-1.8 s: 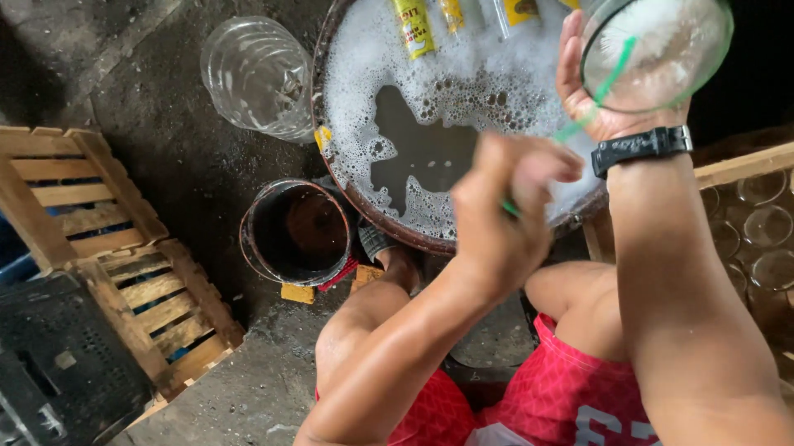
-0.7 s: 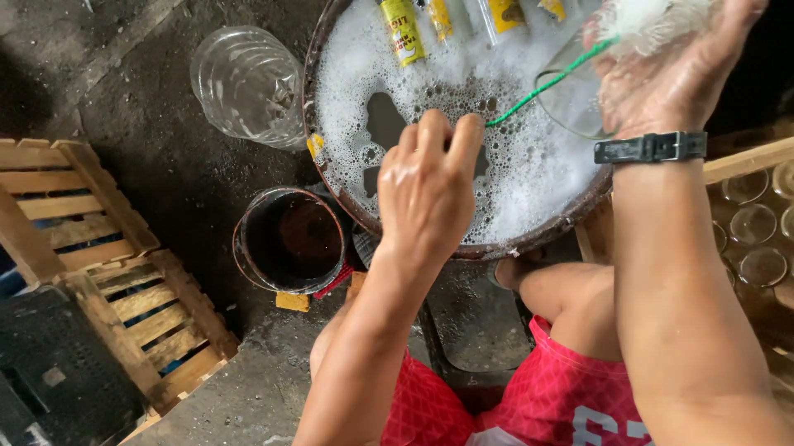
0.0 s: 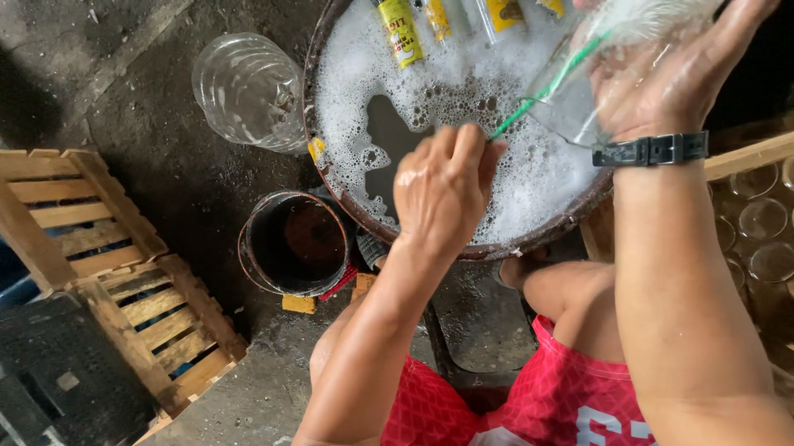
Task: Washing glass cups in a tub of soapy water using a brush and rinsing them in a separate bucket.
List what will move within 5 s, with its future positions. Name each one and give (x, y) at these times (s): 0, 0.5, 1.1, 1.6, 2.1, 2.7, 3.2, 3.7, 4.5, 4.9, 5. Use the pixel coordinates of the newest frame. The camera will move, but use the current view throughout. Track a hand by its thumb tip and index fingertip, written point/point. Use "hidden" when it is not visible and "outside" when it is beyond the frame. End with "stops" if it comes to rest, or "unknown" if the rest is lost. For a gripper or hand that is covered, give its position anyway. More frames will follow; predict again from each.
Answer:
clear drinking glass: (614, 68) (618, 64) (609, 60) (649, 61) (600, 44) (612, 37) (612, 40) (632, 44) (669, 31) (611, 35) (562, 59)
bottle brush with green handle: (561, 77) (565, 73) (556, 72) (600, 86) (561, 63) (555, 53) (557, 56) (576, 56) (496, 92) (350, 96) (346, 107)
left hand: (500, 143)/(474, 155) (504, 144)/(481, 158) (499, 144)/(476, 161) (529, 161)/(534, 186) (510, 146)/(507, 169) (491, 133)/(472, 128) (489, 133)/(490, 155) (505, 138)/(508, 163) (398, 141)/(400, 145) (320, 142)/(327, 150) (320, 139)/(310, 131)
right hand: (779, 4)/outside outside outside outside outside outside outside outside outside outside (584, 27)/(561, 23)

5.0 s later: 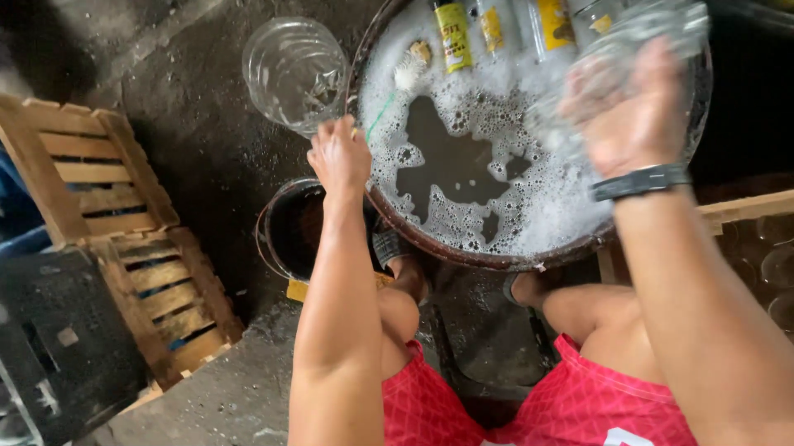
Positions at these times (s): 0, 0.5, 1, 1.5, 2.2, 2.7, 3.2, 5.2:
clear drinking glass: (620, 77) (445, 148) (431, 172) (433, 177) (436, 150) (467, 112) (443, 113) (337, 224)
bottle brush with green handle: (390, 102) (377, 118) stops
left hand: (358, 130)/(349, 121) (366, 118)/(350, 99) (353, 111)/(333, 87) (350, 119)/(332, 96) (383, 124)/(368, 106) (456, 149)/(440, 120) (460, 144)/(436, 100) (354, 218)/(344, 239)
right hand: (653, 45)/(620, 44) (425, 151)/(460, 116) (406, 189)/(439, 148) (414, 196)/(447, 172) (456, 126)/(414, 130) (463, 106)/(501, 55) (481, 105)/(474, 71) (465, 189)/(474, 125)

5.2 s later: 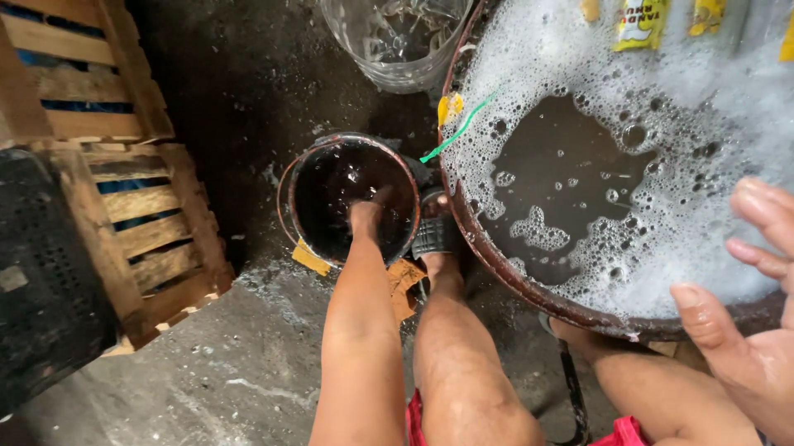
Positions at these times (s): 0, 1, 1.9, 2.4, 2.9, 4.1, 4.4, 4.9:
clear drinking glass: (366, 188) (321, 205) (647, 427) outside outside (727, 422) hidden hidden
left hand: (390, 188)/(368, 206) (299, 196)/(288, 197) (609, 392)/outside outside outside (732, 300)/(718, 211) (587, 180)/(606, 156) (622, 236)/(623, 207)
right hand: (680, 297)/(741, 206) (743, 334)/outside outside unknown

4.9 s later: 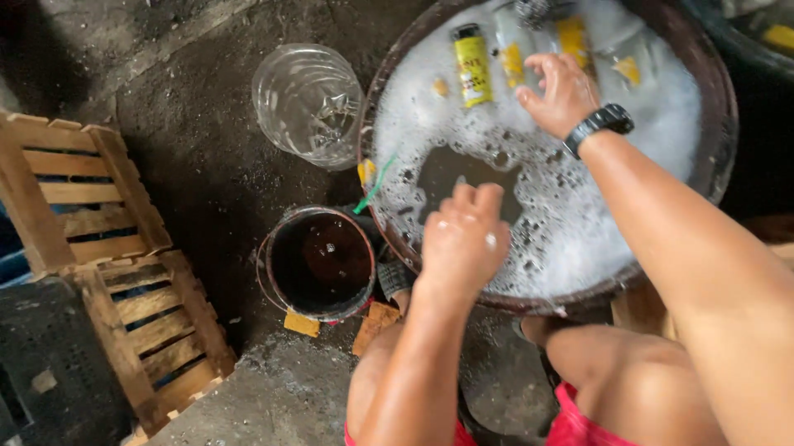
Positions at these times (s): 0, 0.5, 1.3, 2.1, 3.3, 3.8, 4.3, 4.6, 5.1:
drinking glass with yellow-green label: (470, 67) (470, 67) (467, 57) (454, 83) (469, 195) (468, 194) (535, 180) (572, 156) (564, 206)
steel wool scrubber: (536, 11) (542, 23) (417, 125) (413, 108) (405, 140) (405, 162) (458, 199) (483, 201) (461, 172)
yellow-green label: (471, 71) (471, 71) (467, 57) (452, 88) (471, 201) (468, 196) (535, 184) (564, 182) (543, 220)
left hand: (496, 222)/(488, 202) (490, 185)/(480, 172) (434, 118)/(394, 83) (427, 117)/(395, 69) (429, 143)/(389, 99) (428, 165)/(390, 127) (477, 212)/(453, 179) (491, 186)/(471, 175) (481, 166)/(450, 152)
right hand: (523, 89)/(533, 61) (535, 42)/(543, 19) (452, 83)/(483, 48) (429, 105)/(476, 65) (452, 224)/(478, 180) (456, 221)/(470, 207) (515, 163)/(535, 146) (537, 185)/(598, 98) (703, 216)/(619, 173)

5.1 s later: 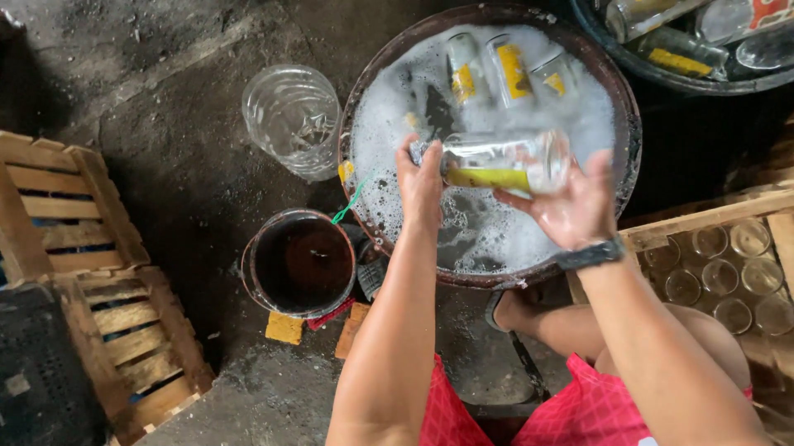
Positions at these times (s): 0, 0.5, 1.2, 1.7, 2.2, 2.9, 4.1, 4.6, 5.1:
drinking glass with yellow-green label: (502, 164) (512, 193) (555, 164) (555, 156) (542, 167) (552, 160) (575, 163) (546, 181) (551, 173)
steel wool scrubber: (423, 154) (449, 123) (541, 188) (541, 195) (490, 170) (505, 176) (451, 212) (513, 129) (523, 151)
yellow-green label: (488, 177) (510, 188) (552, 133) (553, 133) (525, 131) (539, 140) (454, 158) (485, 128) (485, 128)
left hand: (437, 143)/(413, 138) (466, 128)/(431, 93) (535, 194)/(528, 168) (542, 197)/(532, 175) (506, 166)/(498, 162) (537, 170)/(502, 161) (465, 199)/(449, 192) (525, 142)/(521, 119) (532, 165)/(531, 134)
right hand: (593, 150)/(538, 132) (536, 179)/(504, 186) (574, 163)/(548, 141) (592, 160)/(542, 146) (554, 170)/(548, 138) (576, 162)/(542, 136) (609, 158)/(562, 142) (577, 151)/(531, 142) (586, 159)/(542, 148)

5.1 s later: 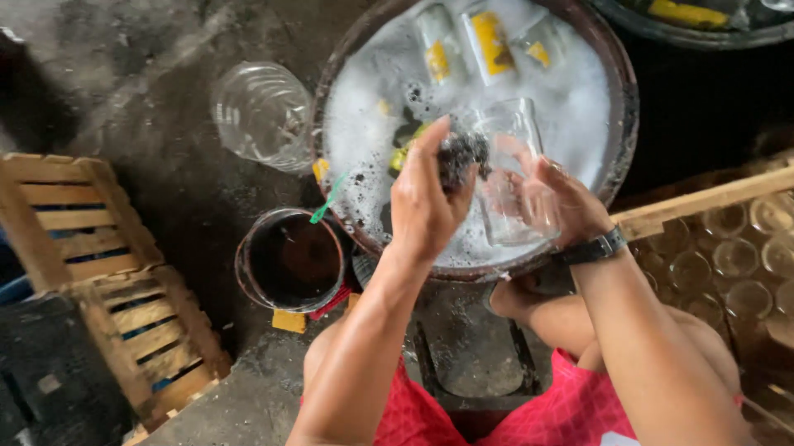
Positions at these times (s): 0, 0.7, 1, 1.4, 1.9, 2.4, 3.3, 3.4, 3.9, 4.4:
drinking glass with yellow-green label: (509, 171) (499, 183) (501, 182) (490, 185) (499, 185) (498, 190) (494, 184) (495, 178) (500, 183) (508, 171)
steel wool scrubber: (460, 157) (470, 167) (466, 165) (484, 178) (505, 211) (441, 154) (434, 151) (437, 149) (442, 139) (497, 194)
left hand: (474, 171)/(466, 139) (475, 170)/(468, 143) (471, 168)/(461, 149) (491, 188)/(482, 163) (499, 217)/(496, 189) (456, 163)/(436, 140) (458, 165)/(435, 150) (455, 160)/(434, 147) (457, 148)/(435, 139) (501, 208)/(487, 184)
right hand: (538, 158)/(505, 141) (509, 161)/(503, 132) (531, 160)/(505, 132) (526, 160)/(495, 134) (531, 168)/(490, 138) (518, 172)/(490, 136) (493, 185)/(519, 115) (493, 183)/(523, 111) (510, 173)/(522, 113) (512, 160)/(495, 112)

